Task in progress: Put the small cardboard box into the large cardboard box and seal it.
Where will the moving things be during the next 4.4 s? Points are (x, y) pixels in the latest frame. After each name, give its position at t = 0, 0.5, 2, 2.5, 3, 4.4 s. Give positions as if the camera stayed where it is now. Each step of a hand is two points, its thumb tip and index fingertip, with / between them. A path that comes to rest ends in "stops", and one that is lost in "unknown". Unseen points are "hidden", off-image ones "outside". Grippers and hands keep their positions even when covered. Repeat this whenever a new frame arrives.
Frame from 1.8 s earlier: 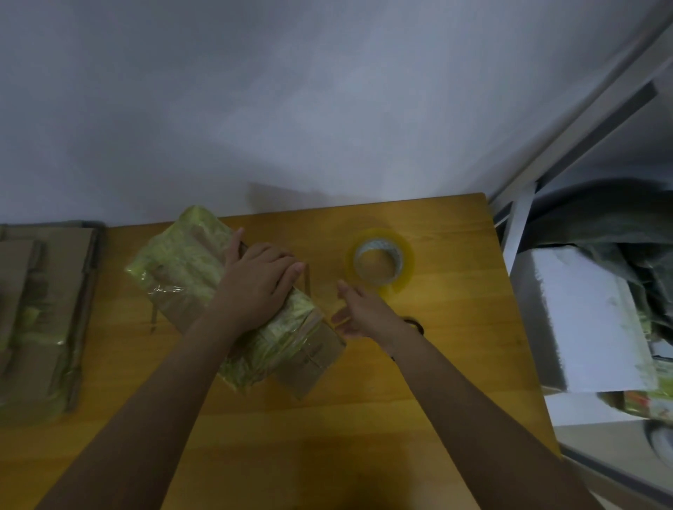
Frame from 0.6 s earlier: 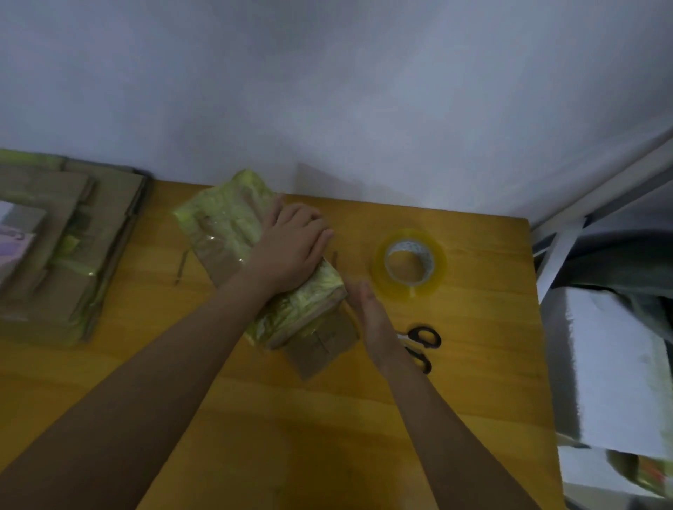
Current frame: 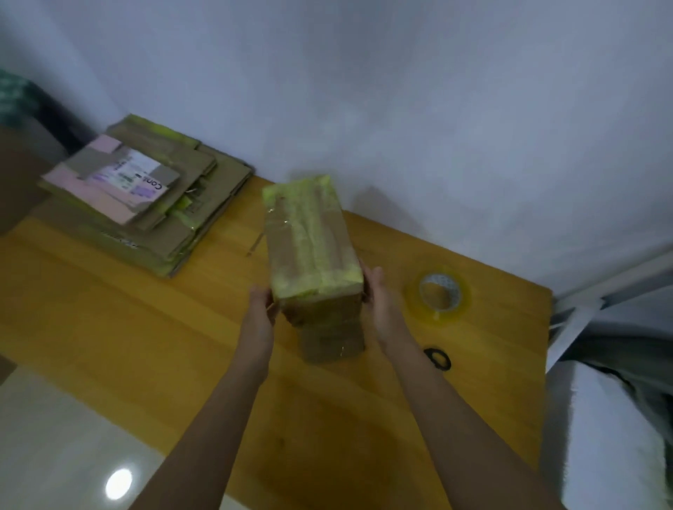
taped small cardboard box: (316, 258) (305, 258) (233, 235) (233, 230) (244, 221) (288, 237)
left hand: (255, 282)/(285, 280) (277, 199)/(305, 190) (276, 167)/(290, 178) (278, 155)/(295, 116) (281, 184)/(290, 156) (255, 230)/(248, 249)
right hand: (374, 267)/(352, 255) (399, 259)/(394, 230) (380, 194)/(360, 166) (372, 198)/(396, 157) (321, 199)/(326, 198) (346, 240)/(366, 239)

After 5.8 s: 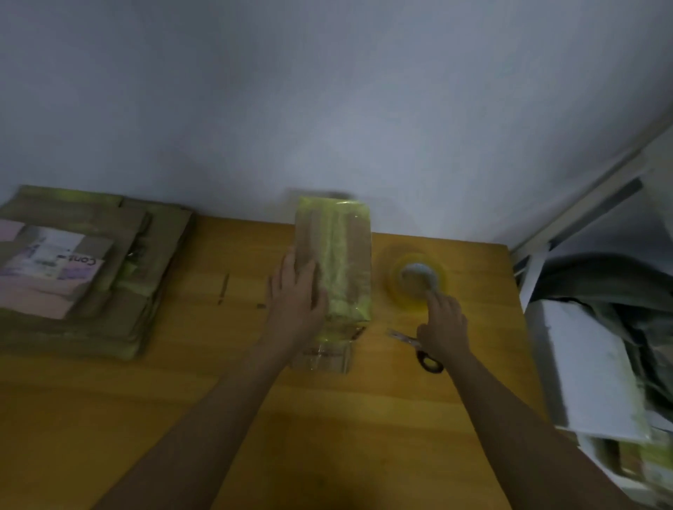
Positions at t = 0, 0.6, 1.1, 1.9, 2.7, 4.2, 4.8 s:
taped small cardboard box: (332, 273) (329, 271) (334, 291) stops
yellowish packing tape roll: (416, 279) (436, 270) (503, 315) (453, 351) (499, 424) (517, 471) (547, 492)
left hand: (322, 285)/(315, 254) (376, 267)/(376, 244) (438, 231)/(435, 215) (386, 334)/(402, 262) (432, 331)/(438, 272) (427, 325)/(439, 326) (398, 336)/(444, 329)
right hand: (426, 324)/(429, 290) (426, 286)/(427, 264) (457, 312)/(441, 283) (435, 287)/(399, 278) (437, 323)/(404, 287) (439, 266)/(437, 287) (461, 261)/(452, 282)

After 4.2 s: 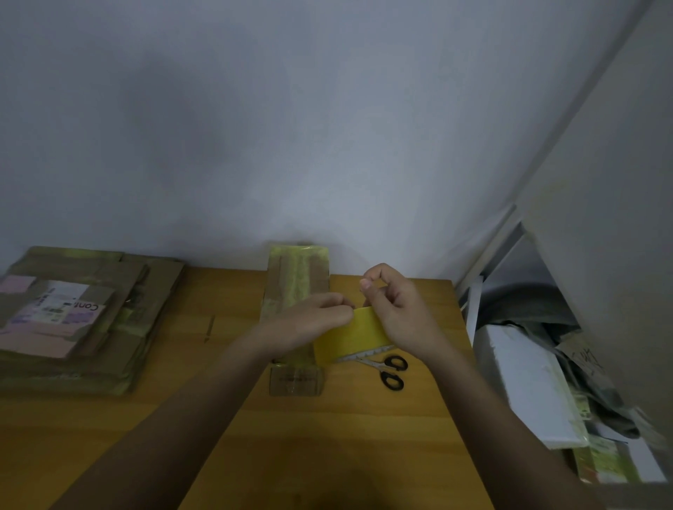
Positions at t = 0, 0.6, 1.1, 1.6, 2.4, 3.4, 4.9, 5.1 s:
yellowish packing tape roll: (354, 334) (359, 334) (358, 336) (358, 336) (356, 332) (337, 301) (334, 294) (339, 301)
left hand: (352, 313)/(364, 318) (335, 323)/(367, 320) (337, 322)/(370, 321) (338, 321)/(368, 320) (356, 302)/(363, 307) (302, 246)/(330, 260) (263, 229)/(310, 250) (274, 234)/(315, 255)
right hand: (363, 279)/(362, 292) (371, 273)/(368, 286) (373, 274)/(368, 288) (373, 274)/(369, 288) (366, 270)/(364, 286) (367, 312)/(362, 263) (348, 309)/(357, 275) (340, 310)/(347, 274)

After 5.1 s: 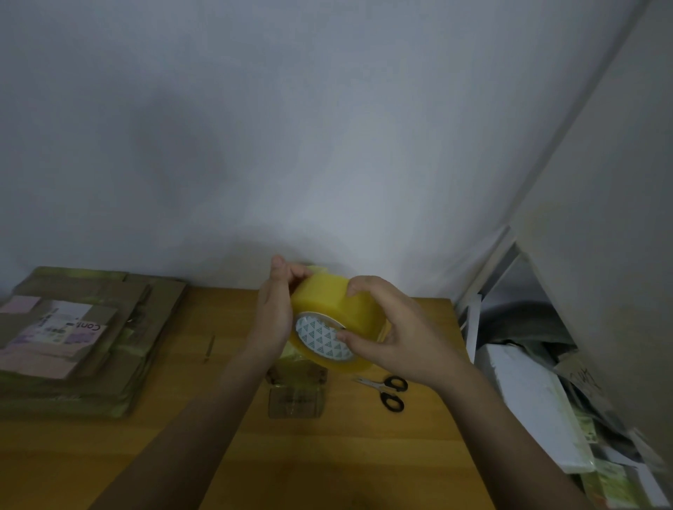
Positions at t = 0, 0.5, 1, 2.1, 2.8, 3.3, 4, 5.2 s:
yellowish packing tape roll: (336, 322) (335, 323) (334, 321) (319, 307) (336, 304) (339, 310) (327, 285) (328, 300)
left hand: (275, 257)/(314, 277) (271, 257)/(314, 277) (267, 256)/(315, 274) (245, 252)/(290, 269) (282, 246)/(317, 252) (311, 252)/(319, 261) (269, 240)/(297, 263) (283, 255)/(295, 273)
right hand: (338, 331)/(345, 296) (337, 328)/(351, 302) (338, 322)/(357, 300) (337, 325)/(342, 285) (342, 311)/(358, 286) (336, 309)/(353, 276) (344, 304)/(363, 274) (340, 322)/(347, 292)

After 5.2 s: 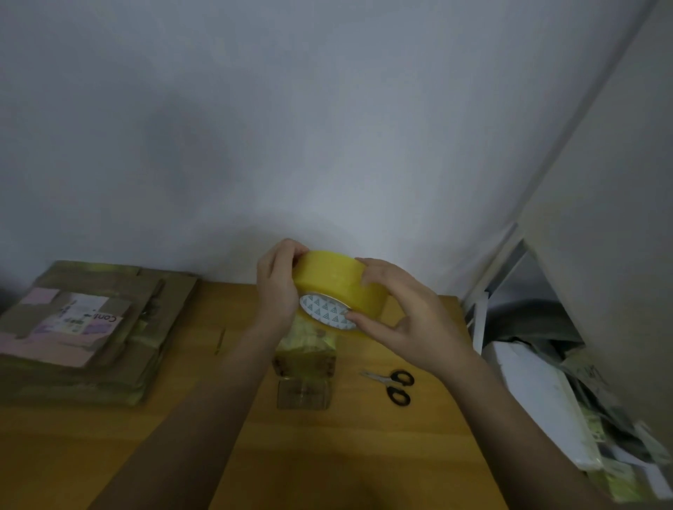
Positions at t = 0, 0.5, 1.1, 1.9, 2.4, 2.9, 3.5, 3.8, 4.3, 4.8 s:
yellowish packing tape roll: (339, 290) (336, 293) (336, 292) (353, 319) (354, 318) (355, 321) (352, 325) (351, 328) (345, 327) (328, 333)
left hand: (295, 247)/(306, 265) (295, 247)/(307, 266) (292, 245)/(310, 263) (363, 295)/(359, 309) (358, 296)/(364, 299) (351, 304)/(367, 308) (326, 318)/(338, 315) unknown
right hand: (350, 311)/(357, 282) (348, 320)/(343, 279) (349, 315)/(337, 272) (362, 272)/(367, 279) (362, 271)/(368, 278) (360, 275)/(371, 277) (358, 279)/(368, 282) (359, 282)/(367, 285) (351, 285)/(363, 289) (334, 289)/(345, 291)

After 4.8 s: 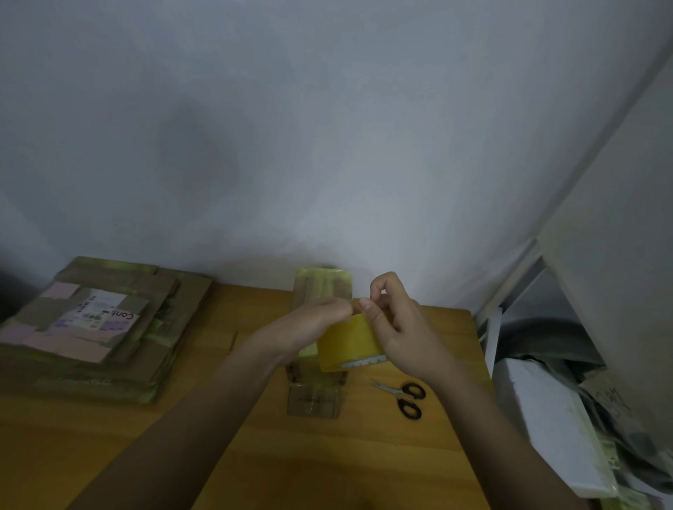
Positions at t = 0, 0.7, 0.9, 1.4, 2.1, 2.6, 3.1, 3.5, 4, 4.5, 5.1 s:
yellowish packing tape roll: (351, 343) (323, 347) (323, 353) (326, 365) (351, 412) (384, 370) (402, 358) (405, 372) (399, 394) (395, 382) (386, 368)
left hand: (359, 311)/(363, 320) (310, 338)/(324, 341) (312, 322)/(336, 308) (321, 324)/(317, 329) (340, 351)/(347, 361) (390, 319)/(389, 321) (383, 296)/(383, 307) (363, 304)/(343, 298) (331, 297)/(331, 290) (286, 328)/(284, 333) (269, 338)/(265, 347)
right hand: (361, 299)/(370, 302) (329, 302)/(339, 305) (336, 302)/(345, 307) (333, 308)/(343, 317) (353, 342)/(343, 348) (376, 375)/(390, 355) (402, 343)/(395, 354) (389, 338)/(406, 339) (382, 357)/(401, 366) (369, 357)/(378, 356) (351, 346)/(369, 350)

